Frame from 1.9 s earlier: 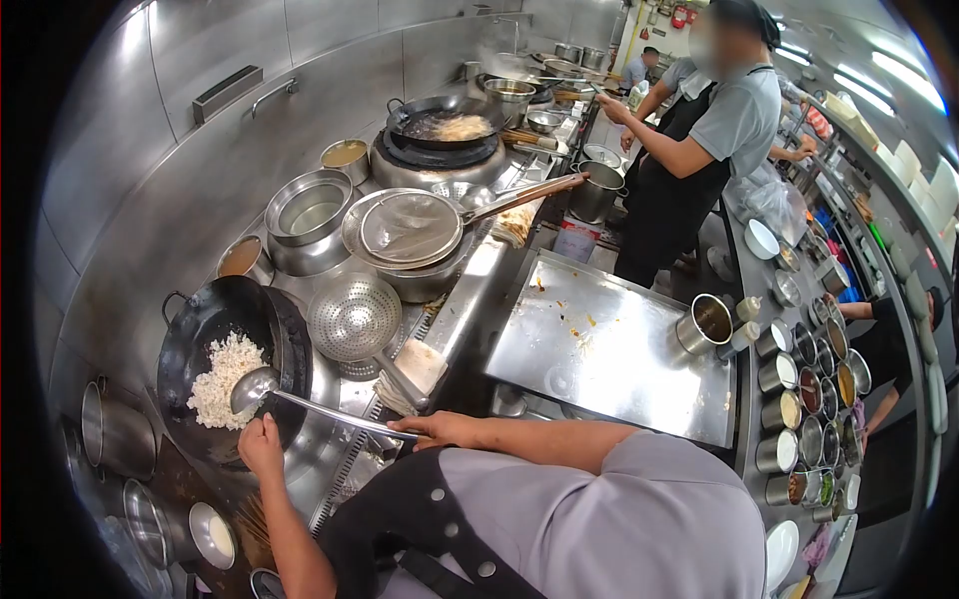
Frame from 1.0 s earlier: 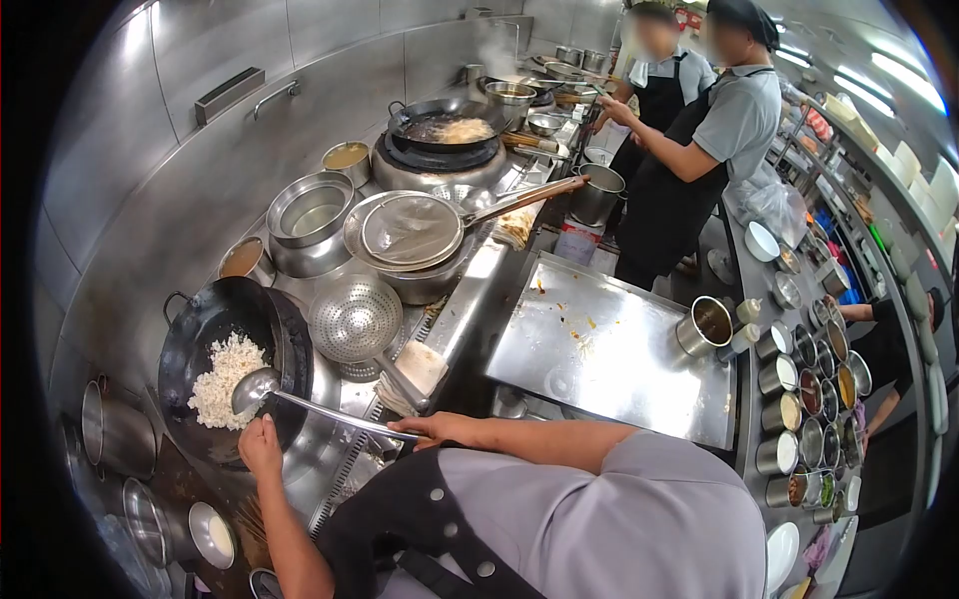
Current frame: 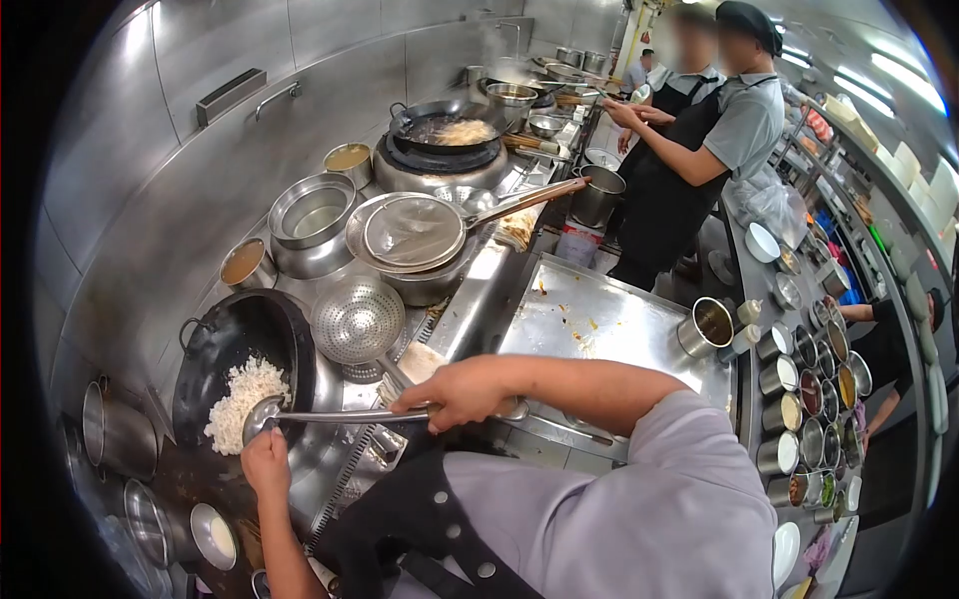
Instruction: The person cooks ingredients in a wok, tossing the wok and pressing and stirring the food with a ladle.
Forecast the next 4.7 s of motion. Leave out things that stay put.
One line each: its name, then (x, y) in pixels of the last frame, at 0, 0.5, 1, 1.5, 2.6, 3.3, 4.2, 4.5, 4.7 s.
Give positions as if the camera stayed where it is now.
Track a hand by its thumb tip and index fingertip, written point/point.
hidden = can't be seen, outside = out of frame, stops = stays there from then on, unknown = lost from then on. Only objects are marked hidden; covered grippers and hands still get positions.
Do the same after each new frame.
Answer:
black wok with rice: (237, 374) (228, 389) (221, 415) (220, 414) (226, 388) (226, 388) (235, 362) (233, 364) (231, 376)
steel ladle with wooden handle: (357, 416) (341, 415) (327, 413) (318, 355) (287, 390) (274, 411) (315, 407) stops
gray cloth pot holder: (270, 591) (270, 591) (270, 591) (270, 591) (267, 585) (249, 515) (261, 454) stops
left hand: (273, 425)/(273, 442) (297, 448)/(298, 463) (286, 451)/(285, 467) (275, 438)/(274, 456) (276, 582)/(256, 586) (232, 517)/(236, 492) (239, 439)/(252, 430) (241, 438)/(252, 429) (241, 431)/(253, 421)
right hand: (432, 429)/(393, 407) (418, 430)/(382, 406) (410, 437)/(379, 408) (368, 415)/(348, 381) (300, 410)/(290, 389) (327, 418)/(294, 404) (452, 436)/(437, 422) (441, 461)/(430, 460) (388, 431)/(363, 414)

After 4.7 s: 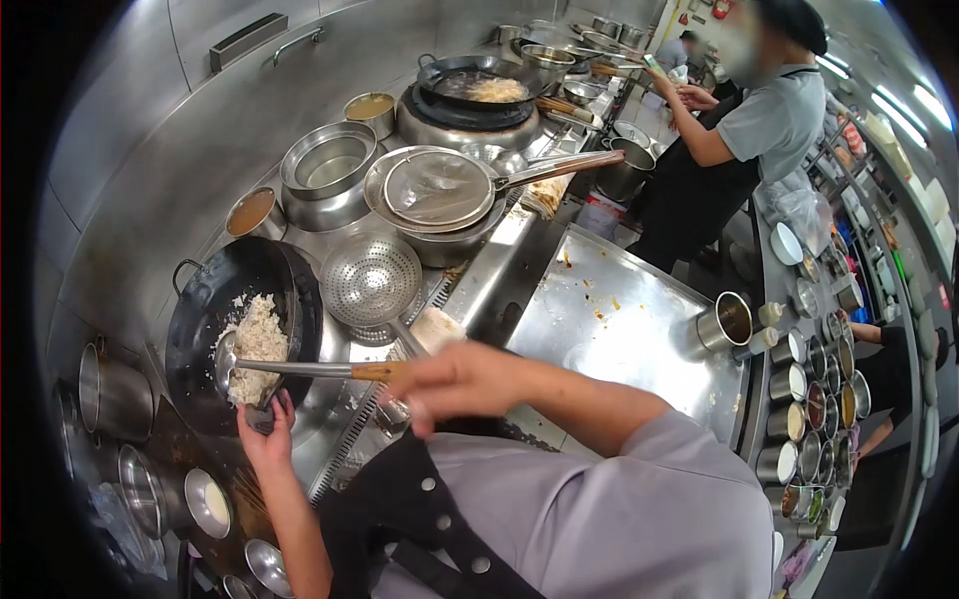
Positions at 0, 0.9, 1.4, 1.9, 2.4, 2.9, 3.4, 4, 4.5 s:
black wok with rice: (234, 337) (212, 372) (214, 401) (212, 389) (210, 387) (205, 394) (191, 398) (209, 402) (222, 389)
steel ladle with wooden handle: (318, 368) (330, 406) (326, 392) (337, 392) (335, 399) (314, 349) (279, 417) (357, 407) (357, 407)
gray cloth pot holder: (261, 415) (251, 450) (270, 495) (259, 482) (248, 472) (245, 479) (249, 518) (283, 502) (301, 486)
left hand: (242, 394)/(256, 383) (254, 411)/(256, 412) (275, 459)/(275, 461) (265, 446)/(268, 451) (258, 437)/(259, 441) (249, 438)/(251, 440) (276, 477)/(267, 474) (289, 467)/(294, 470) (300, 462)/(302, 464)
right hand: (412, 414)/(382, 393) (429, 432)/(391, 400) (433, 424)/(394, 390) (437, 419)/(404, 386) (436, 417)/(401, 385) (388, 407)/(362, 373) (302, 461)/(301, 449) (425, 407)/(419, 421) (355, 345)/(357, 345)

